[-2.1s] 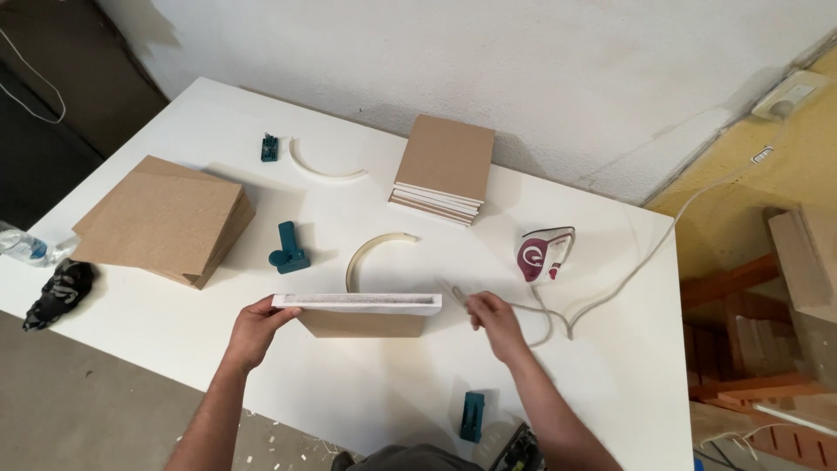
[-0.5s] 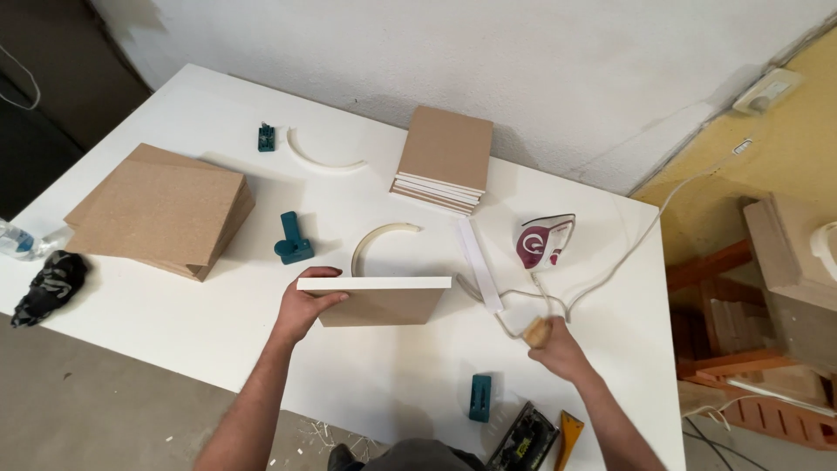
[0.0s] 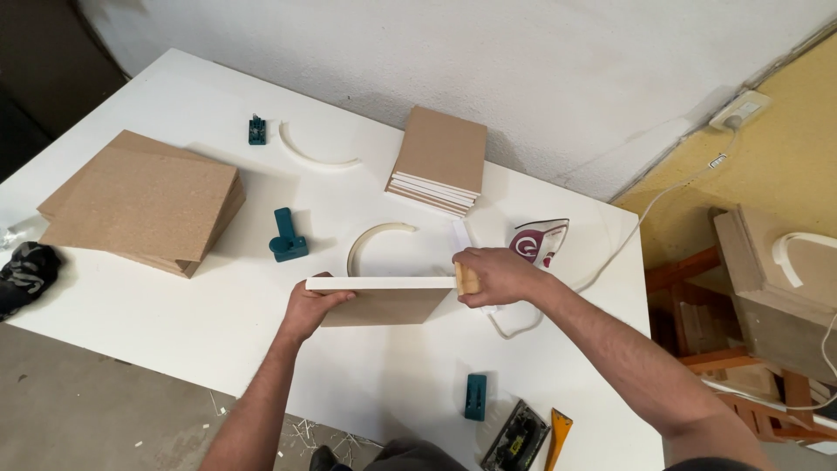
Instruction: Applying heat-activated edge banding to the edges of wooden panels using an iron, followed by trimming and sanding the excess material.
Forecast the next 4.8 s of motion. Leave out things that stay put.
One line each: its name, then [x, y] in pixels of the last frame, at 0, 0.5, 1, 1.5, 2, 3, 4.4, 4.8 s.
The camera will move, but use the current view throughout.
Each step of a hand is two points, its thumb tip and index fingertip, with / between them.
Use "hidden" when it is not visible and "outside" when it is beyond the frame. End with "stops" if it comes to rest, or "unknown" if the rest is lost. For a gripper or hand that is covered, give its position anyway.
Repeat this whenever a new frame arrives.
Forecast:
small wooden block: [466, 277] [440, 279] [346, 279] [312, 280] [390, 287] [411, 281] [311, 283] [409, 286]
left hand: [355, 299]/[343, 294] [358, 299]/[345, 295] [358, 299]/[345, 295] [363, 300]/[358, 283] [357, 300]/[345, 295] [357, 302]/[343, 296] [358, 308]/[356, 291] [360, 305]/[348, 298]
right hand: [463, 301]/[456, 265] [439, 302]/[431, 268] [347, 306]/[343, 270] [308, 309]/[311, 264] [393, 306]/[387, 269] [415, 304]/[405, 269] [306, 315]/[312, 270] [411, 304]/[404, 270]

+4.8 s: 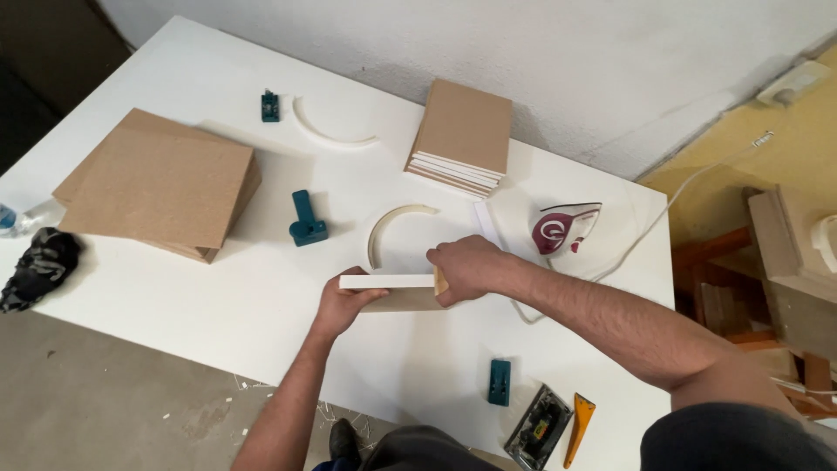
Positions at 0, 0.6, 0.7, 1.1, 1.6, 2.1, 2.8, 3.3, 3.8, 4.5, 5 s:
small wooden block: [441, 279] [565, 343] [571, 355] [575, 368] stops
teal rectangular edge trimmer: [500, 382] [500, 382] [500, 382] [502, 379] [515, 310] stops
teal end cutter with handle and knob: [306, 221] [306, 221] [306, 221] [306, 221] [306, 221] [294, 223] [338, 195] [482, 233] [489, 269] [477, 266] [484, 269]
left hand: [388, 295]/[375, 289] [383, 285]/[369, 279] [381, 283]/[367, 278] [384, 282]/[367, 266] [342, 295]/[345, 267] [313, 248]/[303, 238] [338, 223]/[321, 218] [474, 253]/[451, 241] [481, 281]/[461, 267] [453, 279]/[443, 265] [455, 280]/[448, 264]
right hand: [444, 298]/[434, 260] [549, 351]/[567, 332] [555, 361]/[574, 343] [497, 375]/[513, 350] [458, 298]/[467, 301] [454, 293]/[457, 283] [451, 293]/[454, 284] [453, 296]/[456, 288] [453, 298]/[456, 284] [518, 258]/[488, 276] [501, 245]/[484, 269]

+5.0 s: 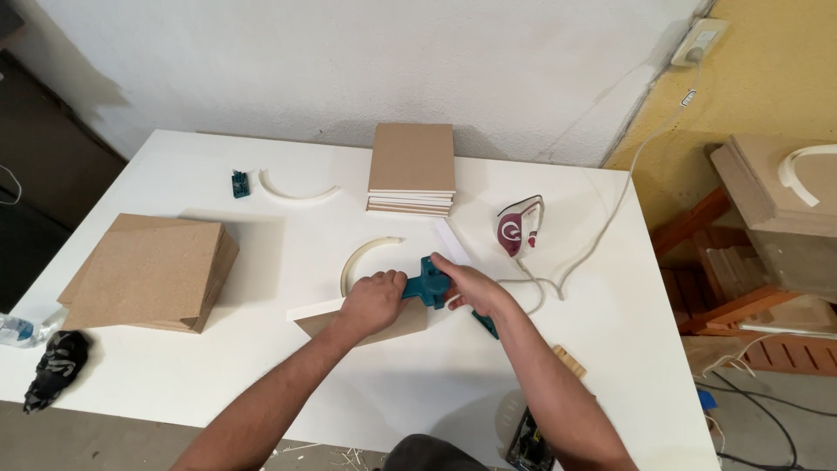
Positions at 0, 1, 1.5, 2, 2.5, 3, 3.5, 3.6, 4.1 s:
teal end cutter with handle and knob: [426, 284] [459, 354] [446, 370] [345, 405] [340, 335] [301, 323] [300, 304] stops
left hand: [405, 300]/[397, 287] [409, 306]/[406, 264] [384, 302]/[391, 270] [330, 310]/[341, 281] [312, 320]/[308, 295] [313, 320]/[311, 308] [313, 323]/[309, 317] [312, 324]/[308, 318] [278, 286]/[296, 301]
right hand: [429, 257]/[429, 284] [455, 357]/[458, 371] [466, 370]/[450, 347] [365, 410]/[357, 397] [358, 346]/[356, 327] [321, 335]/[311, 310] [318, 319]/[316, 295] [320, 321]/[323, 295] [321, 322]/[325, 301]

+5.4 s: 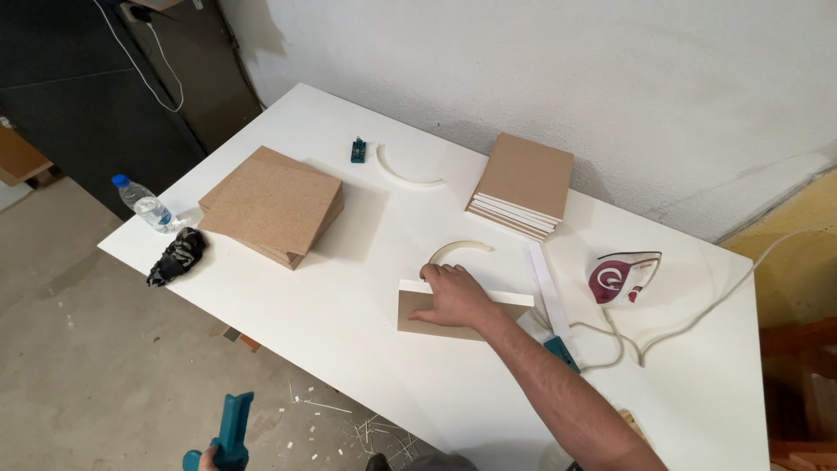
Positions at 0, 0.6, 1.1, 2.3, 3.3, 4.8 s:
wooden panel with white edge band: [458, 311] [450, 325] [459, 378] [465, 411] [475, 405] [471, 405]
teal rectangular edge trimmer: [560, 352] [560, 352] [560, 352] [560, 352] outside outside
teal end cutter with handle and knob: [229, 437] [340, 282] [385, 272] stops
left hand: [212, 433]/[221, 448] [339, 294]/[328, 297] [402, 336]/[393, 340] [496, 448]/[523, 423] [493, 449]/[531, 425] [490, 453]/[525, 429]
right hand: [417, 317]/[429, 284] [470, 327]/[466, 316] [467, 420]/[468, 408] [541, 389]/[543, 383] outside outside

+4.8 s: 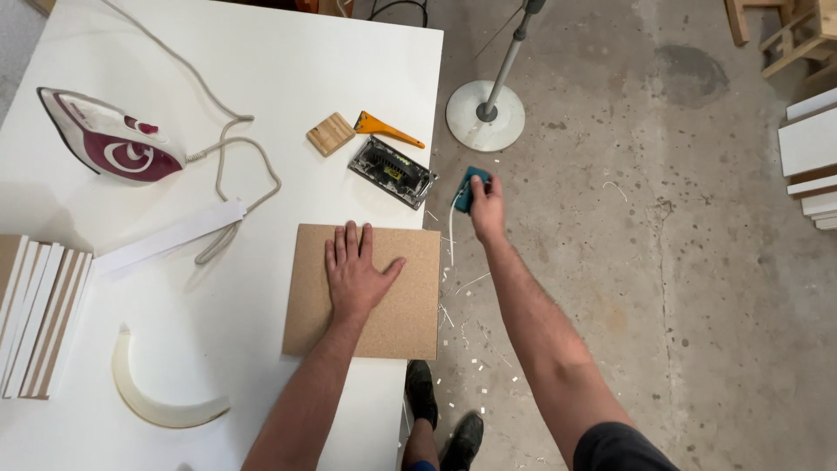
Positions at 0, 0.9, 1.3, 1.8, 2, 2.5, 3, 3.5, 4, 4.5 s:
teal rectangular edge trimmer: [471, 190] [446, 365] [440, 364] [449, 231] [481, 186] [376, 204] [325, 189] stops
black hand sander: [391, 171] [391, 171] [391, 171] [391, 171] [391, 171] [391, 171] [387, 167] [452, 370] [441, 311] [439, 332]
right hand: [473, 181]/[482, 177] [445, 354]/[444, 335] [439, 350]/[442, 332] [442, 218]/[449, 210] [484, 174]/[493, 168] [381, 213]/[379, 186] [387, 163]/[393, 149] [463, 361]/[460, 356] [450, 297]/[451, 296] [448, 316]/[450, 311]

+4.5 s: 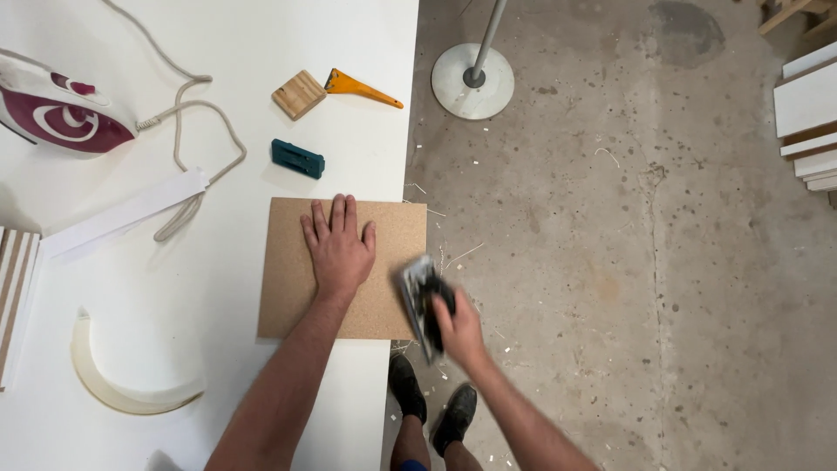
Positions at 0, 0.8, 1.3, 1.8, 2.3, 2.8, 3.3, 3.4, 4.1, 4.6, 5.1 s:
black hand sander: [426, 306] [428, 242] [420, 274] [383, 149] [369, 149] stops
orange scraper: [358, 88] [358, 88] [358, 88] [358, 88] [370, 76] [408, 372] [406, 367] [410, 359] [422, 268] [455, 225] [500, 301]
left hand: [372, 225]/[351, 200] [373, 224]/[350, 200] [374, 223]/[352, 200] [377, 224]/[354, 198] [376, 223]/[353, 197] [372, 225]/[348, 197] [372, 226]/[348, 199] [372, 226]/[348, 199] [376, 226]/[353, 201] [374, 227]/[353, 201] [509, 282]/[502, 277]
right hand: [434, 289]/[437, 284] [433, 236]/[440, 240] [424, 260]/[434, 265] [374, 134]/[390, 132] [386, 95]/[389, 87] [404, 379]/[397, 379] [405, 370]/[396, 376] [408, 362]/[399, 371] [423, 265]/[414, 270] [455, 232]/[445, 235] [505, 317]/[491, 311]

